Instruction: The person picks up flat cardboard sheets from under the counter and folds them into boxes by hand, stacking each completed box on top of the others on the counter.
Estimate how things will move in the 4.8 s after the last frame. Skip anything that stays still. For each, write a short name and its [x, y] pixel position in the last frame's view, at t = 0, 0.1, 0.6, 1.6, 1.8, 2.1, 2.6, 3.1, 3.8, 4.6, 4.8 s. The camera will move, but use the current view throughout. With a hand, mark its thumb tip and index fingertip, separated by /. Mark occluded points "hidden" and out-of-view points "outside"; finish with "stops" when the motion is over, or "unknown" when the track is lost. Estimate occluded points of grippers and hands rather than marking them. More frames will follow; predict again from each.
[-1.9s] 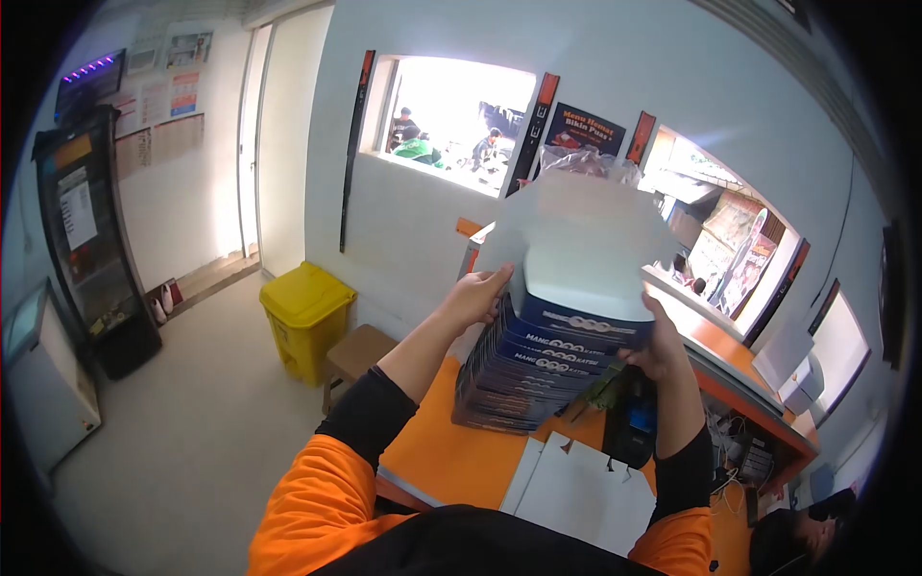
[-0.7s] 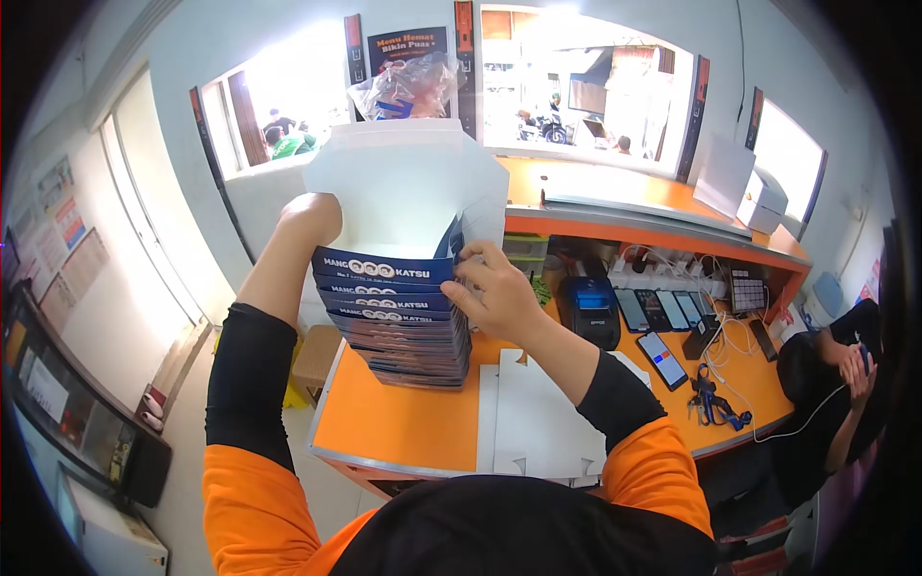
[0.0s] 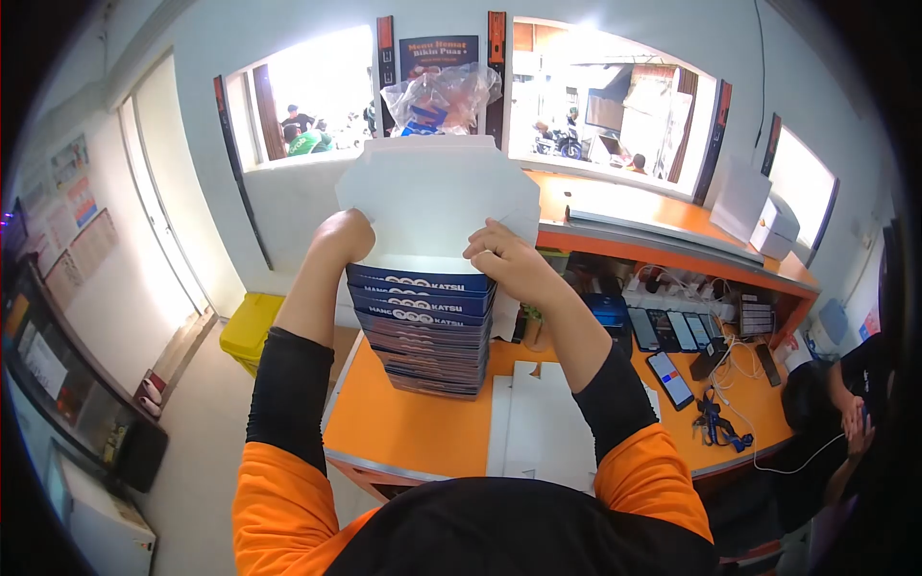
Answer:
blue and white cardboard box: [552, 425] [552, 425] [552, 425] [617, 423] [621, 420] [621, 381] [625, 341] [632, 453] [591, 467] [600, 385] [590, 366]
left hand: [356, 238]/[357, 241] [359, 236]/[360, 239] [438, 394]/[439, 381] [567, 484]/[594, 458] [579, 467]/[602, 450] [625, 366]/[629, 335] [647, 380]/[660, 383] [605, 473]/[638, 465] [579, 475]/[608, 472] [541, 424]/[554, 399] [559, 374]/[565, 361]
right hand: [477, 259]/[473, 256] [480, 259]/[475, 252] [608, 413]/[630, 404] [680, 403]/[669, 401] [703, 392]/[677, 384] [595, 465]/[627, 412] [652, 428]/[662, 402] [656, 418]/[661, 395] [617, 456]/[610, 440] [665, 393]/[663, 371] [571, 433]/[637, 370]

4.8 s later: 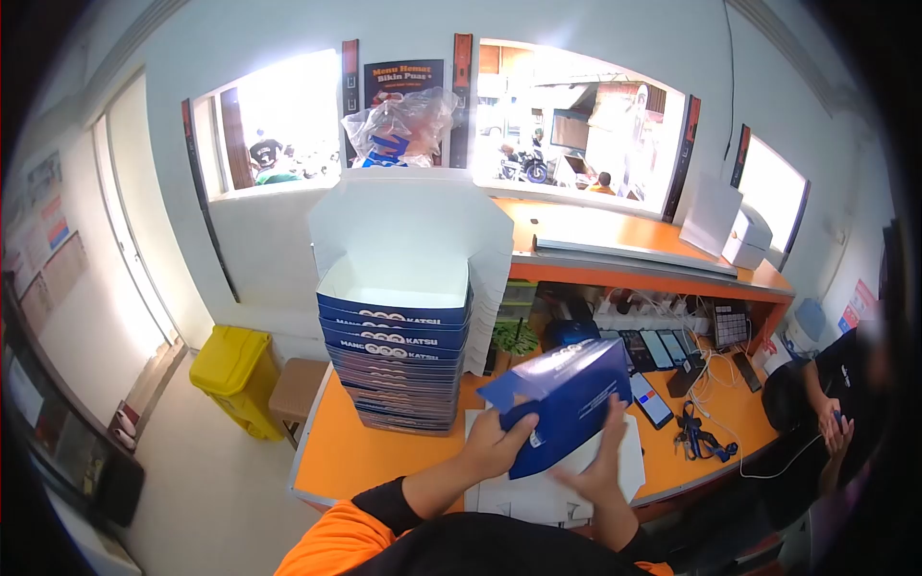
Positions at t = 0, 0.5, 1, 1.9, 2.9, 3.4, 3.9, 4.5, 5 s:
blue and white cardboard box: [565, 403] [582, 399] [597, 388] [603, 521] [515, 304] [389, 221] [388, 236] [377, 260] [386, 264]
left hand: [533, 416]/[539, 401] [563, 380]/[557, 357] [604, 414]/[621, 404] [592, 527]/[603, 523] [427, 328]/[404, 285] [330, 242]/[324, 236] [314, 234]/[314, 233] [314, 247]/[313, 253] [322, 251]/[323, 258]
right hand: [550, 469]/[615, 402] [647, 427]/[646, 434] [608, 443]/[620, 443] [615, 498]/[594, 486] [617, 390]/[668, 292] [449, 243]/[455, 253] [436, 309]/[455, 317] [423, 287]/[429, 283] [433, 289]/[431, 288]

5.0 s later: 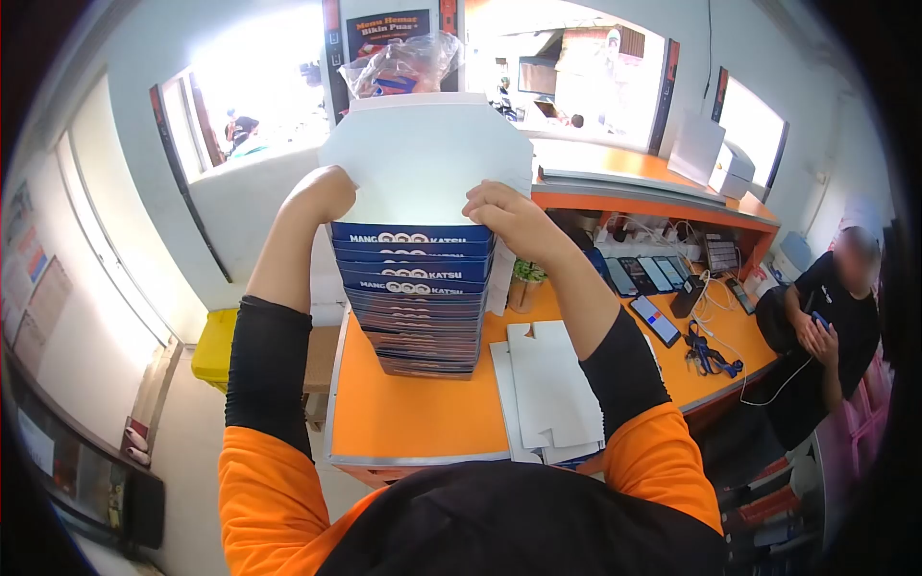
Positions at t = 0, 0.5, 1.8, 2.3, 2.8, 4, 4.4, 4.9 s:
blue and white cardboard box: [555, 389] [555, 389] [625, 316] [625, 288] [626, 309] [677, 423] [680, 337] [638, 312]
left hand: [338, 194]/[338, 202] [384, 342]/[381, 338] [616, 370]/[610, 339] [665, 330]/[666, 318] [676, 346]/[676, 334] [684, 408]/[692, 398] [641, 390]/[665, 369] [621, 328]/[614, 309]
right hand: [477, 208]/[469, 210] [607, 361]/[628, 348] [652, 443]/[645, 381] [680, 350]/[681, 326] [689, 359]/[686, 329] [704, 411]/[690, 394] [733, 334]/[715, 300] [628, 390]/[665, 335]

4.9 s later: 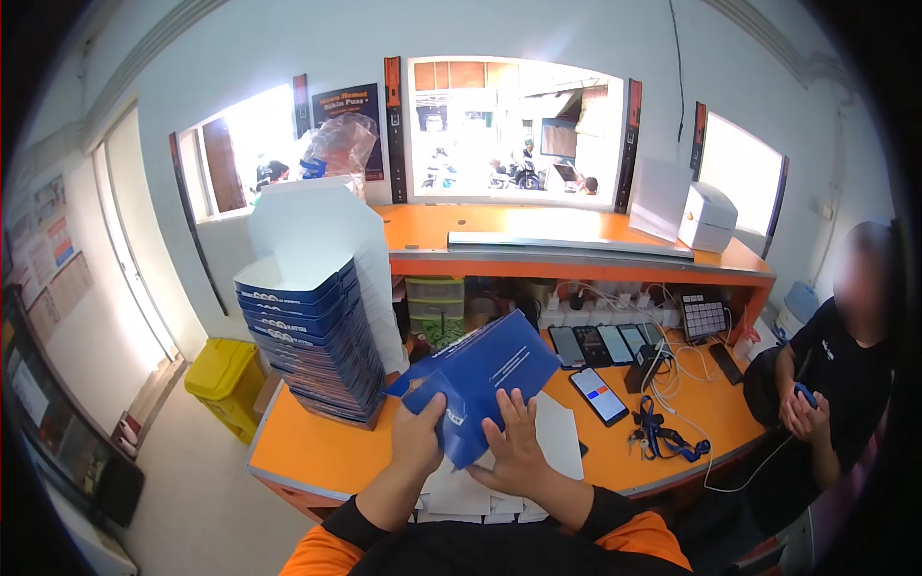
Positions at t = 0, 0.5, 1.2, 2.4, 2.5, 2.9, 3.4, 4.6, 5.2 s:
blue and white cardboard box: [478, 386] [456, 400] [523, 491] [372, 278] [339, 238] [279, 232] [279, 238] [276, 257] [287, 252]
left hand: [439, 399]/[441, 379] [452, 392]/[463, 371] [514, 500]/[535, 489] [307, 281]/[321, 256] [263, 229]/[288, 212] [253, 255]/[255, 251] [241, 243]/[246, 243] [235, 258]/[249, 257] [258, 283]/[258, 263]
right hand: [466, 465]/[484, 415] [498, 441]/[509, 439] [520, 461]/[495, 444] [448, 315]/[485, 251] [422, 271]/[432, 220] [295, 234]/[320, 239] [282, 277]/[307, 290] [284, 269]/[298, 275] [330, 252]/[329, 261]

